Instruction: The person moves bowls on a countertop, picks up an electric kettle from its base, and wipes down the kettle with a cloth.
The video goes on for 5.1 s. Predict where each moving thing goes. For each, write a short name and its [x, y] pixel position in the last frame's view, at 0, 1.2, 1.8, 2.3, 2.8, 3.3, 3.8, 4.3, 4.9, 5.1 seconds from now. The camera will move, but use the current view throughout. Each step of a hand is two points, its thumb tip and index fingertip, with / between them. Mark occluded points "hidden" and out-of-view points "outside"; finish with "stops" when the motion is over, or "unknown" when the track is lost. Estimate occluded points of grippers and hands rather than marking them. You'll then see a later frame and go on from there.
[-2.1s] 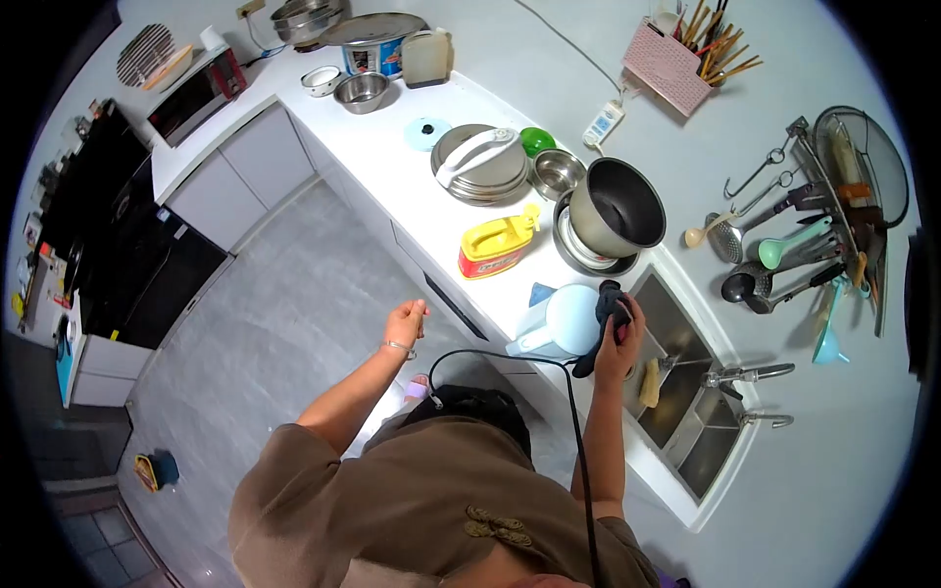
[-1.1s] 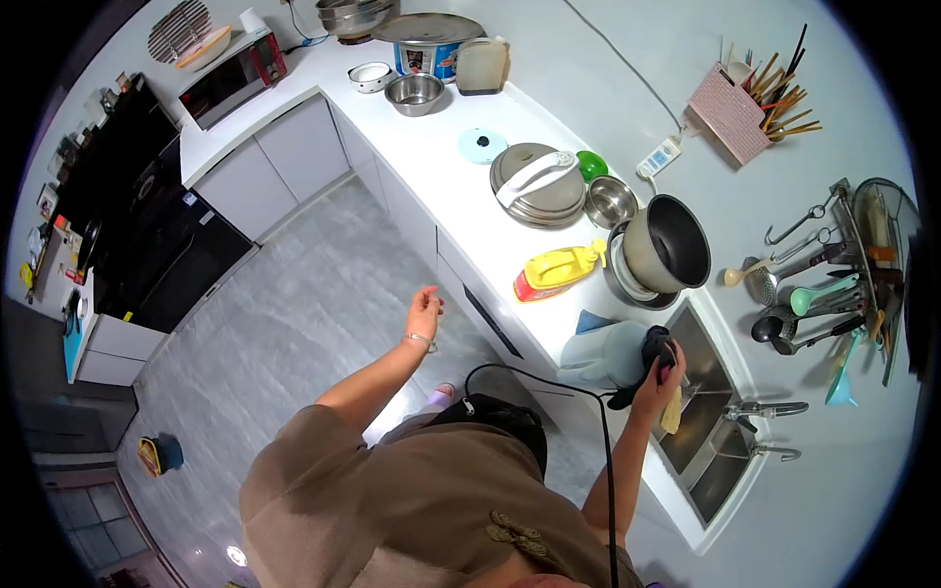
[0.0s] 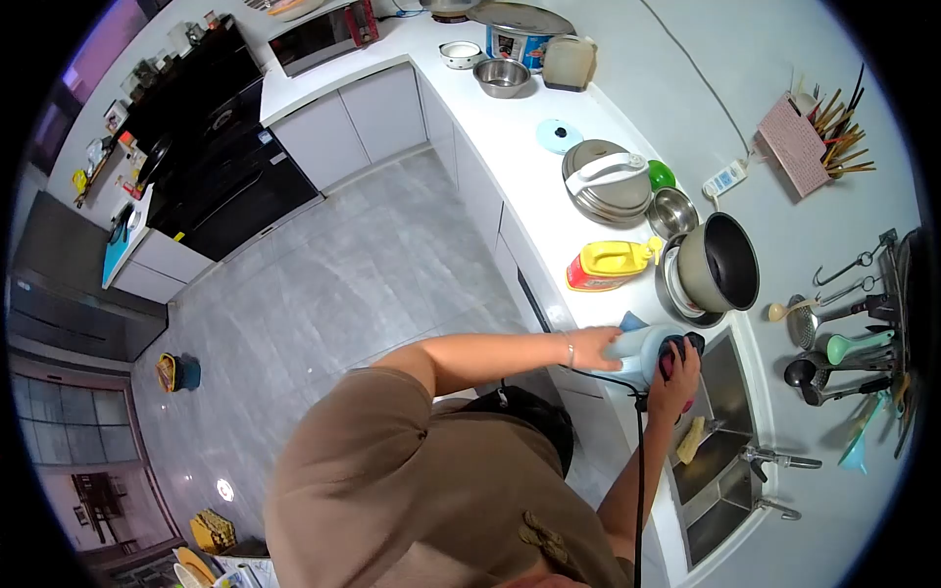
light blue electric kettle: [641, 354] [647, 357] [648, 356] [648, 362] [631, 356] [617, 347] [618, 357] [633, 381] [635, 389] [633, 395]
dark gray and pink cloth: [675, 354] [660, 378] [651, 381] [677, 376] [677, 374] [652, 375] [661, 367] [675, 390] stops
left hand: [617, 369]/[619, 332] [625, 373]/[631, 330] [623, 374]/[629, 345] [606, 364]/[609, 352] [584, 360]/[588, 347] [570, 357]/[575, 340] [565, 358]/[572, 343] [583, 371]/[600, 353] [584, 378]/[602, 362] [582, 383]/[600, 366]
right hand: [662, 368]/[675, 345] [675, 379]/[667, 373] [678, 373]/[665, 365] [700, 361]/[685, 350] [678, 361]/[678, 352] [669, 358]/[668, 356] [669, 353]/[665, 341] [685, 380]/[680, 365] [676, 389]/[677, 371] [671, 393]/[671, 374]

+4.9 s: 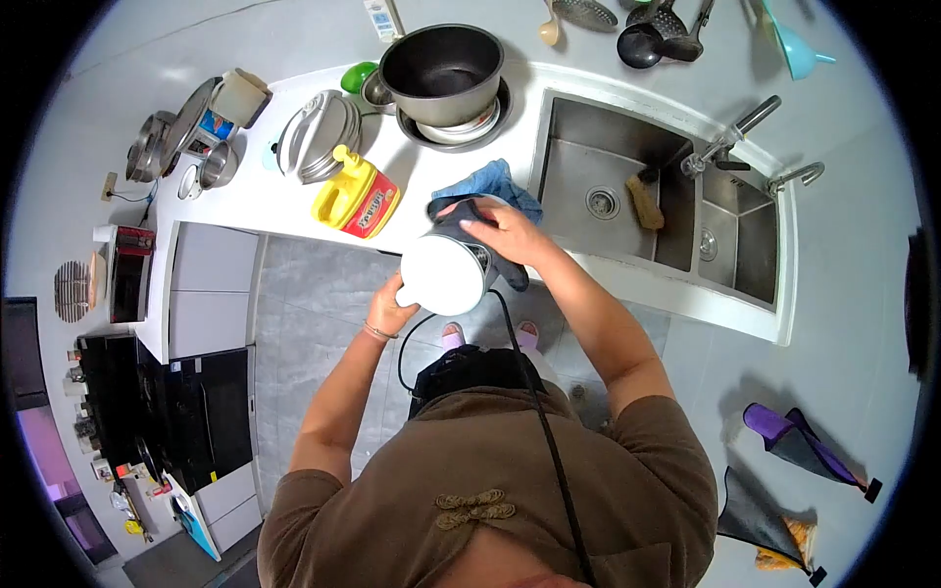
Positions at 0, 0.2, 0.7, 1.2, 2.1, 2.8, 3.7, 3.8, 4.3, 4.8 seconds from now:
light blue electric kettle: [450, 265] [454, 271] [453, 266] [462, 261] [471, 286] [473, 271] [476, 276] [482, 271] [487, 264] [497, 274]
dark gray and pink cloth: [482, 234] [472, 237] [484, 220] [511, 231] [489, 214] [483, 194] [465, 233] [499, 220] [484, 225] [480, 218]
left hand: [417, 299]/[414, 273] [420, 304]/[416, 277] [417, 301]/[413, 269] [421, 306]/[416, 278] [434, 314]/[429, 268] [432, 315]/[428, 262] [437, 303]/[449, 259] [439, 300]/[454, 256] [438, 288]/[449, 269] [451, 287]/[462, 276]
right hand: [463, 230]/[451, 214] [458, 241]/[442, 226] [464, 215]/[464, 199] [484, 185]/[493, 184] [449, 237]/[451, 221] [465, 206]/[473, 197] [461, 250]/[455, 233] [483, 217]/[486, 204] [477, 243]/[467, 225] [472, 259]/[469, 241]

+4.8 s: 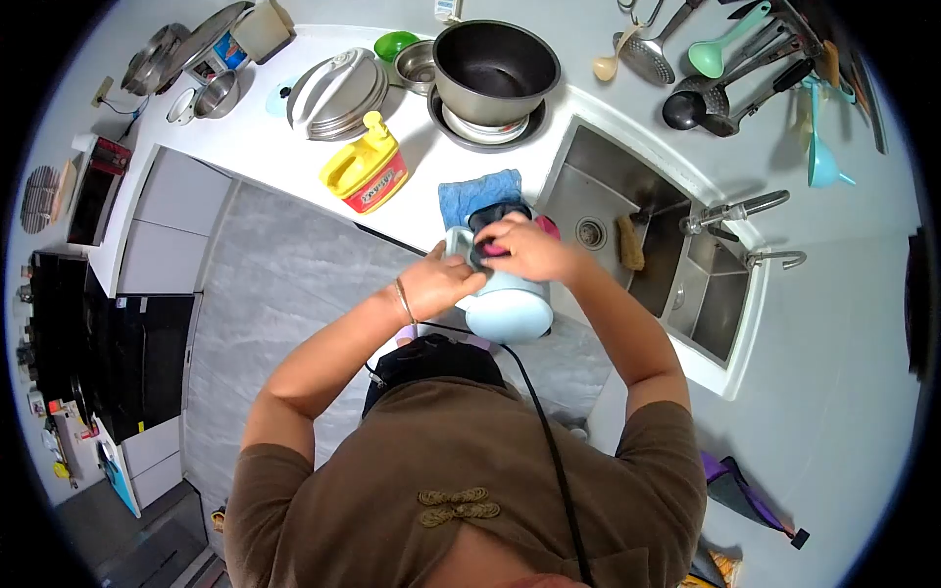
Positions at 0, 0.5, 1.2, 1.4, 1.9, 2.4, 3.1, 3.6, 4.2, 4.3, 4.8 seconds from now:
light blue electric kettle: [507, 288] [510, 283] [510, 289] [510, 286] [507, 290] [508, 281] [503, 290] [503, 293] [508, 281] [507, 276] [505, 254]
dark gray and pink cloth: [503, 229] [507, 205] [509, 221] [510, 243] [515, 252] [526, 225] [516, 224] [520, 228] [577, 270] [582, 276] [581, 277]
left hand: [460, 290]/[474, 282] [470, 290]/[482, 282] [470, 297]/[482, 288] [471, 297]/[480, 290] [468, 295]/[479, 289] [465, 286]/[477, 278] [467, 301]/[476, 298] [472, 302]/[480, 301] [459, 297]/[473, 294] [456, 292]/[472, 286] [456, 277]/[462, 258]
right hand: [487, 267]/[484, 247] [481, 233]/[488, 217] [492, 255]/[496, 239] [501, 272]/[498, 254] [507, 292]/[496, 275] [517, 255]/[515, 240] [492, 265]/[493, 248] [488, 267]/[492, 252] [593, 224]/[571, 228] [598, 232]/[580, 235] [622, 240]/[600, 233]

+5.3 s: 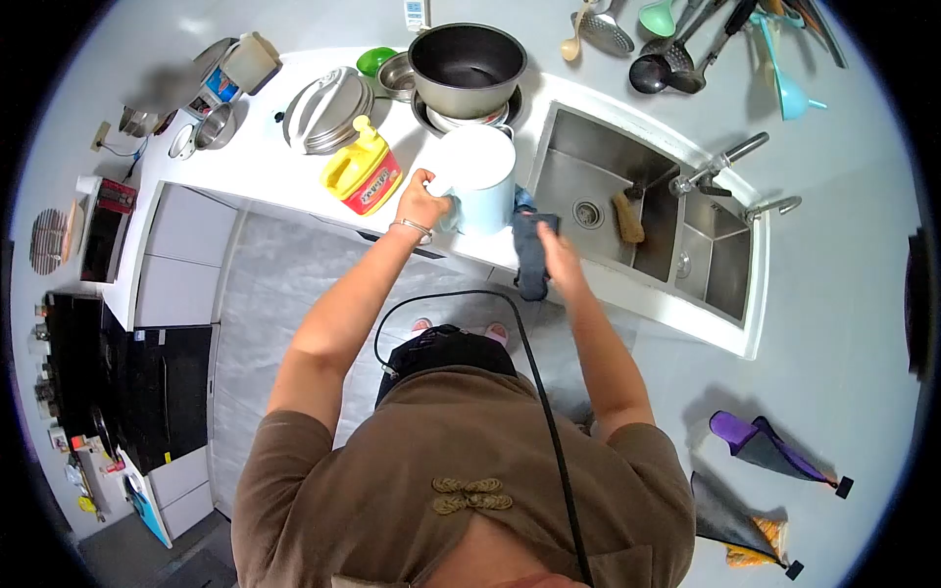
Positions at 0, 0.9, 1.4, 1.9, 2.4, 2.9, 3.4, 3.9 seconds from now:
dark gray and pink cloth: [532, 253] [484, 251] [481, 255] [469, 259] [479, 250] [486, 258] [465, 270] [484, 259]
left hand: [447, 199]/[433, 179] [464, 214]/[440, 194] stops
right hand: [540, 222]/[528, 222] [456, 249]/[452, 227] [456, 245]/[450, 227] [457, 243]/[451, 233] [458, 247]/[452, 226] [487, 264]/[484, 230] [455, 238]/[450, 232] [476, 263]/[468, 229]

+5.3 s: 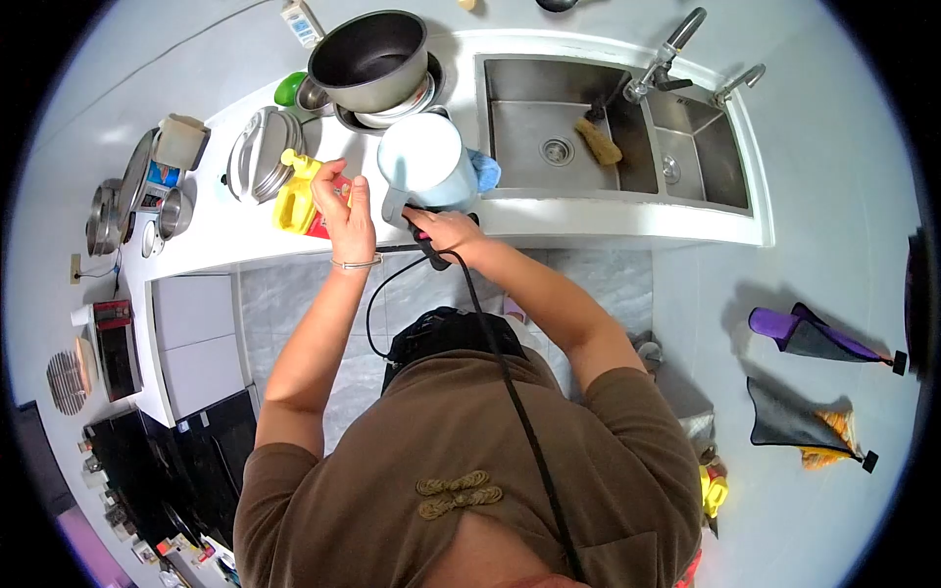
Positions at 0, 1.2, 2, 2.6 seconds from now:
dark gray and pink cloth: [435, 241] [454, 214] [448, 210] [445, 207]
left hand: [364, 177]/[342, 164] [444, 214]/[436, 191] [425, 209]/[424, 182] [424, 207]/[419, 183]
right hand: [434, 235]/[406, 210] [469, 204]/[463, 167] [589, 276]/[584, 265] [499, 308]/[496, 298]

